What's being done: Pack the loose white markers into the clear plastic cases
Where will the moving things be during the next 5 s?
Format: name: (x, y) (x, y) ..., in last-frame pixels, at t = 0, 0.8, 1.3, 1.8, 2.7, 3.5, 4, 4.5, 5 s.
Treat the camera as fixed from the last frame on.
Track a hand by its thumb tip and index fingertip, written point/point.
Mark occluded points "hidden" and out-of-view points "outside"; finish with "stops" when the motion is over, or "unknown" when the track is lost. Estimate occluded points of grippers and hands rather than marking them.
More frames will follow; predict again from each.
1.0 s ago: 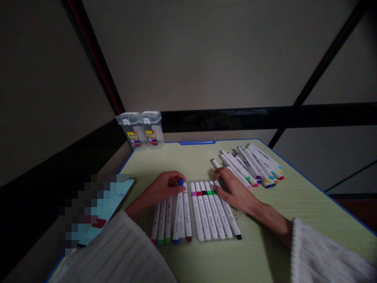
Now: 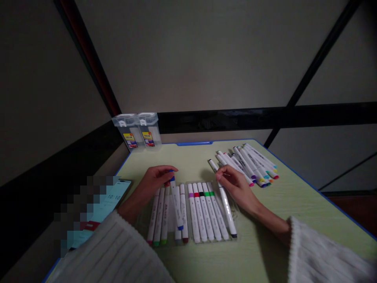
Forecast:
clear plastic marker tray: (190, 214) (190, 214) (190, 214) (191, 214) (191, 214) (190, 214) (194, 209) stops
white marker with blue ends: (177, 202) (224, 210) (224, 210) (225, 211) (226, 211) (225, 210) (224, 200) stops
white marker with black end: (226, 206) (234, 198) (233, 198) (234, 197) (234, 197) (233, 198) (234, 198) (228, 199) (211, 208)
left hand: (176, 174)/(179, 172) (214, 182)/(221, 176) (209, 185)/(215, 172) (218, 230)/(221, 201) (224, 243)/(229, 213) (223, 261)/(227, 210) (228, 238)/(231, 207) (193, 202)/(201, 195) (176, 187)/(181, 190)
right hand: (217, 175)/(218, 178) (227, 166)/(228, 172) (228, 165)/(229, 171) (229, 164)/(230, 171) (229, 164)/(230, 170) (228, 166)/(230, 171) (229, 165)/(232, 171) (221, 167)/(224, 172) (204, 176)/(207, 180)

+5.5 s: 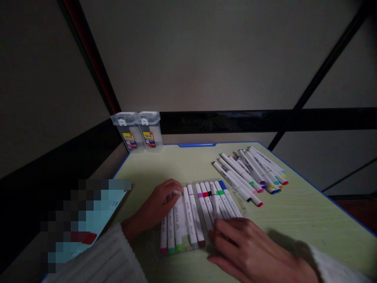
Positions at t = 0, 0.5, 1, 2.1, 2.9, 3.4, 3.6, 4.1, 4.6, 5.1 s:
white marker with black end: (217, 209) (215, 209) (210, 213) (197, 216) (196, 216) (197, 217) (194, 222) (191, 220) (190, 217) (190, 215)
white marker with grey end: (190, 218) (190, 218) (190, 218) (189, 219) (187, 217) (181, 215) (182, 216) (184, 221) (184, 221) (184, 217)
left hand: (178, 195)/(185, 195) (181, 202)/(189, 190) (181, 199)/(188, 191) (180, 196)/(188, 191) (183, 196)/(184, 187) (178, 189)/(181, 182) (179, 190)/(184, 185) (181, 196)/(188, 192) (179, 195)/(189, 192) (176, 190)/(183, 188)
right hand: (211, 255)/(215, 251) (217, 252)/(217, 256) (219, 261)/(222, 269) (215, 268)/(215, 274) (210, 277)/(201, 269) (211, 276)/(202, 270) outside (207, 270)/(195, 262) (205, 260)/(190, 251) (204, 258)/(191, 250)

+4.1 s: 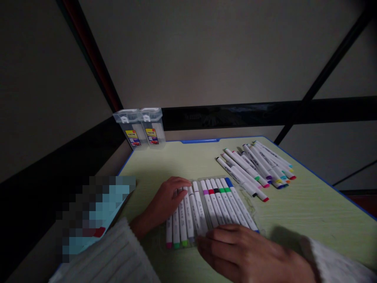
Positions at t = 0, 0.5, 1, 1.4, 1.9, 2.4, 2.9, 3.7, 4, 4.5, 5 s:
white marker with grey end: (188, 215) (188, 215) (188, 212) (188, 212) (188, 212) (188, 212) (188, 212) (191, 206) (206, 196) (211, 197) (211, 197)
left hand: (185, 191)/(192, 187) (183, 191)/(193, 187) (179, 186)/(186, 183) (172, 183)/(180, 186) (173, 183)/(180, 185) (174, 184)/(180, 186) (178, 187)/(185, 184) (186, 182)/(184, 181) (175, 181)/(179, 182) stops
right hand: (212, 262)/(200, 255) (209, 253)/(194, 244) (208, 251)/(195, 243) (211, 245)/(200, 238) (204, 248)/(186, 239) (203, 245)/(189, 236) (203, 244)/(190, 237) (204, 249)/(189, 241) (209, 234)/(197, 226) (212, 229)/(196, 222) (211, 230)/(196, 222)

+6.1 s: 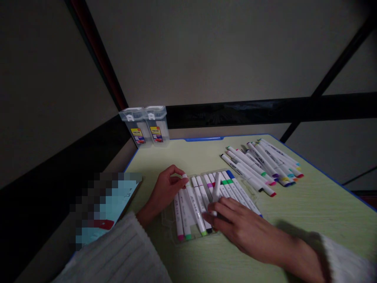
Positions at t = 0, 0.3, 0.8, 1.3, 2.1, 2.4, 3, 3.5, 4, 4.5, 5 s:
left hand: (189, 180)/(183, 178) (188, 183)/(185, 179) (189, 189)/(188, 179) (189, 191)/(188, 179) (190, 193)/(190, 184) (190, 192)/(191, 183) (180, 178)/(182, 175) (178, 175)/(178, 185) (177, 174)/(176, 186) (175, 174)/(172, 187) (177, 176)/(174, 188)
right hand: (217, 225)/(203, 218) (217, 226)/(202, 219) (217, 227)/(200, 219) (216, 228)/(200, 220) (213, 234)/(199, 226) (213, 232)/(199, 227) (215, 237)/(201, 220) (216, 236)/(207, 221) stops

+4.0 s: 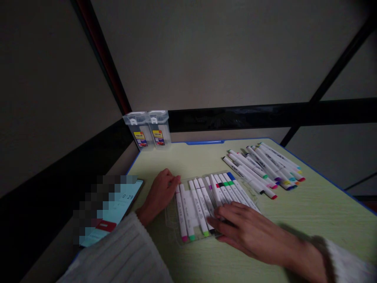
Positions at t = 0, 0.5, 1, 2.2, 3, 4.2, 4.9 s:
left hand: (179, 177)/(177, 189) (177, 177)/(174, 190) (179, 179)/(176, 191) (176, 176)/(174, 187) (178, 178)/(177, 186) (184, 179)/(182, 182) (183, 178)/(182, 182)
right hand: (218, 238)/(208, 224) (218, 236)/(208, 224) (218, 237)/(208, 225) (207, 236)/(210, 244) (206, 233)/(205, 234) stops

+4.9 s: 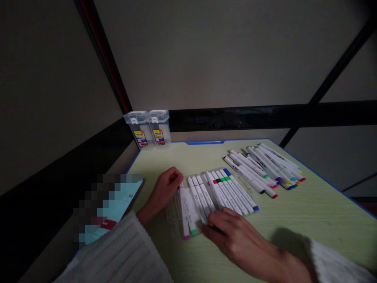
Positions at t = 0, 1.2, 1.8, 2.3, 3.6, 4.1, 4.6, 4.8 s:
white marker with pink end: (184, 209) (191, 204) (191, 204) (193, 205) stops
left hand: (184, 177)/(182, 182) (186, 177)/(183, 179) (186, 181)/(186, 179) (186, 187)/(187, 181) (190, 199)/(188, 181) (190, 204)/(189, 180) stops
right hand: (206, 234)/(204, 234) (206, 232)/(208, 238) (205, 232)/(203, 234) (205, 231)/(206, 236) (205, 231)/(207, 236) (205, 229)/(205, 234) (220, 216)/(221, 225) (221, 206)/(228, 213)

